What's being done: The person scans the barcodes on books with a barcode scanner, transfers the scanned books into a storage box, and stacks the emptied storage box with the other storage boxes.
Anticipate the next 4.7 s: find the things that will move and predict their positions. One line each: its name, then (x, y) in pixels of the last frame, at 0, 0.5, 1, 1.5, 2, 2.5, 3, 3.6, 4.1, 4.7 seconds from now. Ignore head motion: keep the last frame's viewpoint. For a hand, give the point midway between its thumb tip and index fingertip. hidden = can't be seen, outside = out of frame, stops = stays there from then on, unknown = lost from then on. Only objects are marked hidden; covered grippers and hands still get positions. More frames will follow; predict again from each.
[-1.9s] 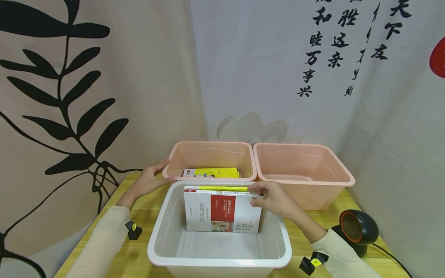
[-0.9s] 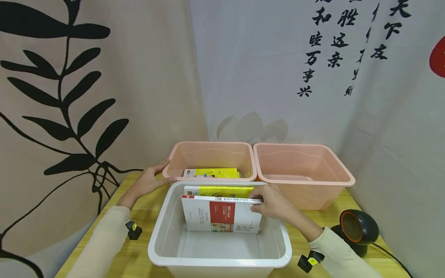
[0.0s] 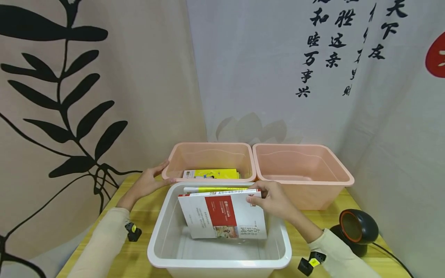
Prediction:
white and red book: (222, 215) (220, 209) (220, 197) (230, 183) (256, 176) (287, 171) (324, 176) (349, 198) (348, 223) (351, 239)
right hand: (242, 196) (245, 190) (249, 178) (263, 166) (290, 158) (322, 155) (363, 158) (388, 175) (382, 198) (376, 214)

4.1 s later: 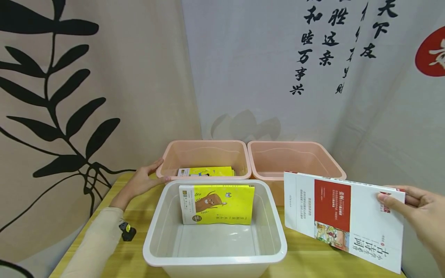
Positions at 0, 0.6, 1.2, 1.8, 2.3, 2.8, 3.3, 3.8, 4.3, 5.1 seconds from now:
white and red book: (341, 219) (344, 234) (351, 239) (352, 240) (351, 248) (353, 242) (351, 229) (347, 197) (324, 168) (272, 149)
right hand: (373, 194) (367, 209) (375, 212) (376, 215) (376, 220) (377, 219) (382, 204) (385, 172) (359, 145) (298, 125)

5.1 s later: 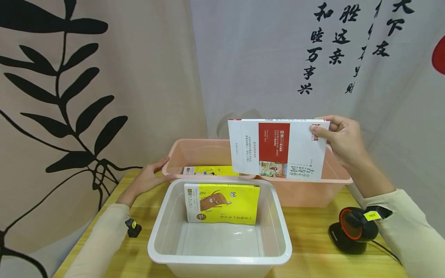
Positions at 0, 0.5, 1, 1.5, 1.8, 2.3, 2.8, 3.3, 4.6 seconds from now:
white and red book: (278, 149) (251, 143) (228, 140) (215, 147) (212, 153) (206, 159) (208, 163) (211, 164) (214, 170)
right hand: (306, 126) (276, 120) (253, 120) (237, 128) (230, 135) (224, 145) (223, 154) (229, 154) (243, 179)

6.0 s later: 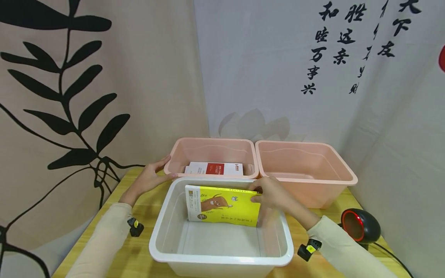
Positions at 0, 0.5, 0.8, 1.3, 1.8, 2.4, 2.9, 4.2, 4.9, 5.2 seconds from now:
yellow book with cartoon tree stump: (223, 205) (220, 208) (219, 207) (223, 207) (224, 202) (225, 188) (231, 174) (320, 169) (355, 194) (359, 213)
right hand: (245, 197) (241, 197) (238, 194) (240, 189) (245, 184) (250, 170) (262, 155) (358, 149) (395, 170) (395, 184)

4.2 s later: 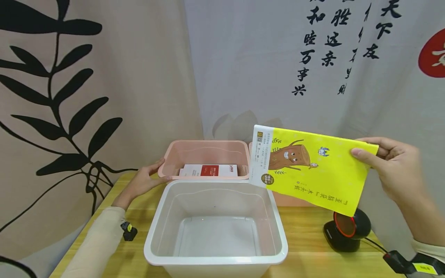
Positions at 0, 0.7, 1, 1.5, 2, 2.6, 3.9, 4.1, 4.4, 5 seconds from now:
yellow book with cartoon tree stump: (311, 168) (344, 190) (348, 209) (349, 231) (356, 246) (359, 242) (318, 165) (303, 157) (278, 150) (239, 143)
right hand: (346, 147) (380, 167) (381, 180) (371, 201) (377, 212) (383, 213) (349, 140) (332, 132) (305, 125) (263, 122)

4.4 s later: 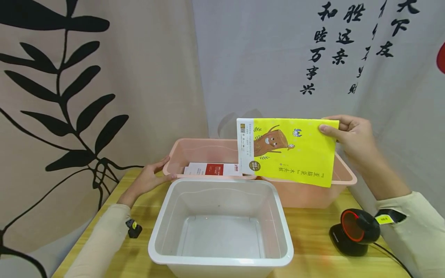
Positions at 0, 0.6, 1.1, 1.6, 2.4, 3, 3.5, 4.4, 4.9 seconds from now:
yellow book with cartoon tree stump: (286, 151) (245, 143) (226, 142) (217, 152) (210, 160) (215, 162) (217, 163) (216, 169) (216, 169)
right hand: (314, 125) (270, 122) (250, 124) (237, 133) (228, 147) (232, 150) (235, 153) (248, 148) (260, 158)

